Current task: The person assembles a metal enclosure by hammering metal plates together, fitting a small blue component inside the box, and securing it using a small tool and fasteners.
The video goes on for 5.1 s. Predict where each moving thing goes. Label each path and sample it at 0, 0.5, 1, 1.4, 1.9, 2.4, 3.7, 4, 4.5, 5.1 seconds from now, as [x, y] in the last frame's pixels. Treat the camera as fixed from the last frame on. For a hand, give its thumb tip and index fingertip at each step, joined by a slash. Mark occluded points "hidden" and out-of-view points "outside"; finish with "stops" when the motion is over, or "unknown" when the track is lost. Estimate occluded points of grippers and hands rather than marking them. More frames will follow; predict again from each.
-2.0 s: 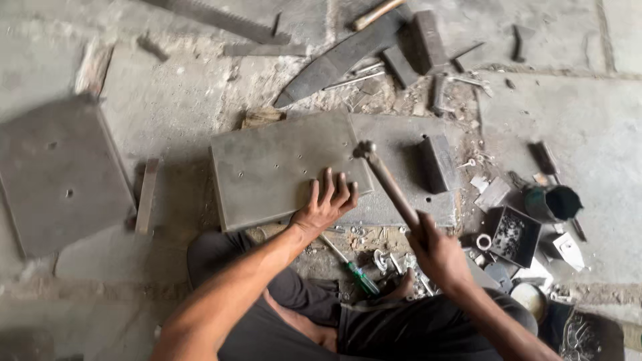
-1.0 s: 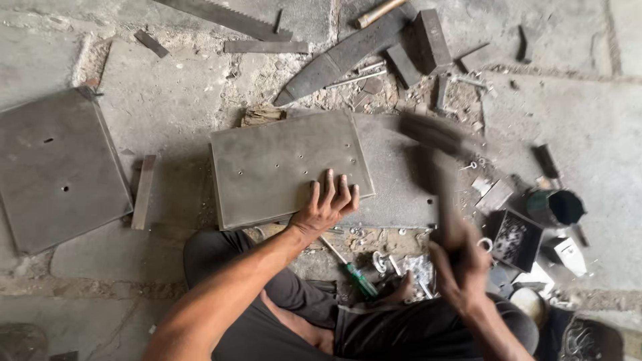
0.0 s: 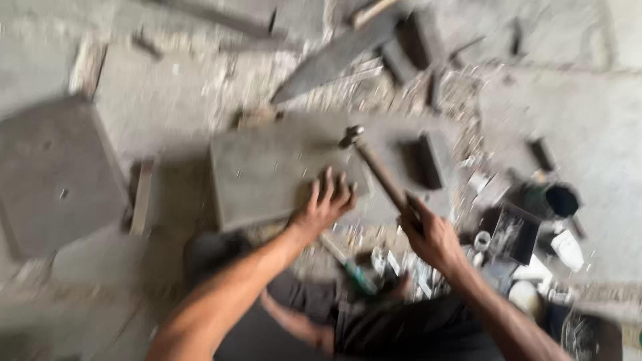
ball-peen hammer with dark wooden handle: [381, 175] [406, 169] [538, 234] [544, 194] [419, 186] [385, 167] [431, 170] [413, 153] [391, 187] [393, 188]
right hand: [403, 224]/[409, 209] [413, 229]/[416, 218] [444, 221]/[441, 218] [450, 217]/[445, 208] [413, 219]/[417, 204] [408, 214]/[416, 189] [430, 220]/[445, 190] [425, 211]/[441, 180] [413, 231]/[419, 203] [414, 229]/[420, 205]

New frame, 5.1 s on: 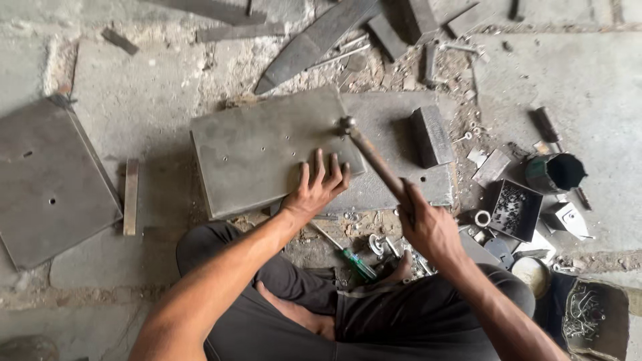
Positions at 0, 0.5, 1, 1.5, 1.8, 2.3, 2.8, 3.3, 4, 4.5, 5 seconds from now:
ball-peen hammer with dark wooden handle: [379, 165] [402, 158] [417, 185] stops
sheet-metal box with blue lock inside: [276, 151] [258, 135] [249, 171] [302, 165] [302, 165] [302, 165] [302, 165] [309, 164] [259, 319] [269, 313] [268, 315]
small steel block: hidden [331, 137] [367, 119] [373, 126] stops
left hand: [333, 181]/[344, 165] [284, 141]/[281, 95] [207, 167]/[190, 166] [298, 224]/[290, 214] [323, 251]/[320, 242] [329, 253]/[329, 241] [332, 253]/[329, 243] [295, 222]/[302, 199] outside outside outside/[254, 348]
right hand: [402, 206]/[408, 181] [399, 183]/[409, 170] [364, 135]/[377, 141] [498, 186]/[502, 181] [510, 228]/[511, 224] [517, 214]/[518, 210] [499, 206]/[502, 205] [537, 219]/[548, 225] [376, 284]/[374, 279] [262, 313]/[257, 303] [260, 306]/[259, 294]

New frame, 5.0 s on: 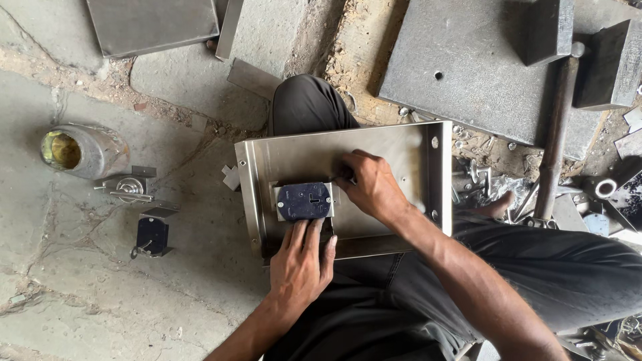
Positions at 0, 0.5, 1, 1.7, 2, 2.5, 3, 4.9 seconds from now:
sheet-metal box with blue lock inside: [343, 191] [340, 193] [340, 193] [340, 191] [340, 191] [338, 187] [360, 172] [355, 176]
left hand: [334, 237]/[320, 215] [332, 235]/[319, 217] [332, 234]/[320, 218] [332, 233]/[320, 216] [330, 234]/[321, 223] [252, 185]/[229, 168] [283, 162]/[252, 150] [284, 163]/[253, 154]
right hand: [335, 180]/[338, 168] [368, 176]/[360, 170] [359, 189]/[362, 187] [336, 186]/[336, 175] [334, 182]/[332, 172] [333, 176]/[336, 164] [358, 158]/[365, 147] [528, 61]/[567, 44]

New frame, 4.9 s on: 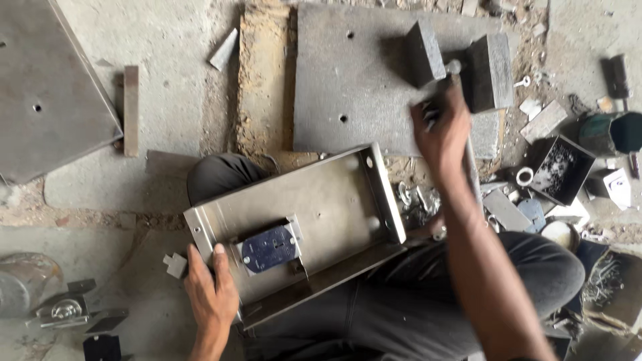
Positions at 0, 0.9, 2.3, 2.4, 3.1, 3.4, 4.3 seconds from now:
ball-peen hammer with dark wooden handle: [468, 150] [468, 150] [468, 150] [468, 150] [468, 150] [468, 150] [456, 122]
sheet-metal box with blue lock inside: [296, 236] [303, 229] [293, 237] [298, 237] [419, 136] [382, 30] [357, 56]
small steel block: [424, 53] [377, 221] [316, 246] [317, 256] hidden hidden hidden
left hand: [221, 248]/[193, 245] [232, 247]/[212, 241] [270, 208]/[259, 188] [274, 221]/[269, 187] [333, 183]/[371, 103] [361, 100]/[376, 65] [354, 114]/[360, 101]
right hand: [409, 104]/[432, 87] [405, 202]/[390, 213] [313, 225]/[308, 237] [314, 242]/[305, 248] [345, 173]/[341, 154] [351, 105]/[350, 85] [456, 155]/[473, 143]

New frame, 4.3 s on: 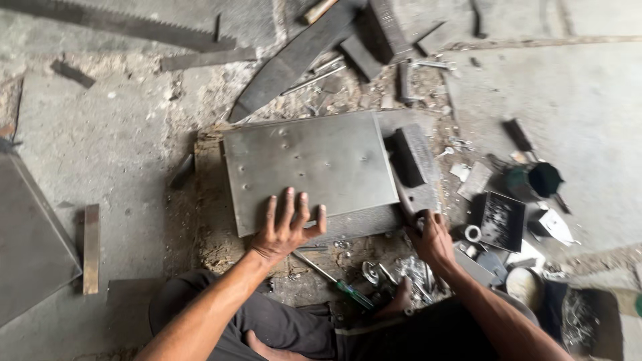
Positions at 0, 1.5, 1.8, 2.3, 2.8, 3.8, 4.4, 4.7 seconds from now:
ball-peen hammer with dark wooden handle: [405, 201] [335, 246] outside hidden hidden [354, 207] [536, 313] [340, 227]
right hand: [413, 228]/[424, 216] [376, 261]/[386, 234] [420, 285]/[417, 262] [400, 263]/[401, 242] [387, 248]/[392, 220] [388, 222]/[392, 222] [429, 244]/[428, 222] [384, 240]/[384, 232]

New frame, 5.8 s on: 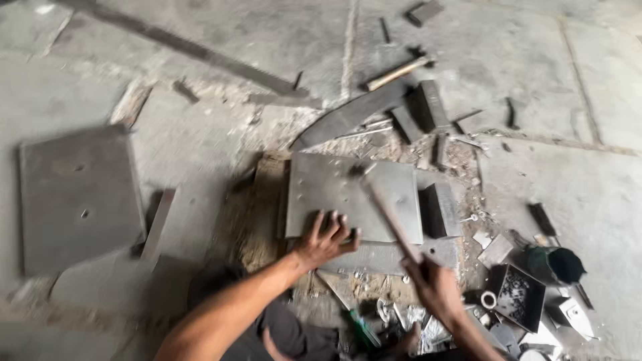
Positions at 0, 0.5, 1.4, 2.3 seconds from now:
ball-peen hammer with dark wooden handle: [389, 216] [402, 206] [399, 213] [375, 217]
right hand: [410, 261]/[413, 267] [415, 263]/[418, 271] [424, 256]/[425, 263] [394, 263]/[405, 266]

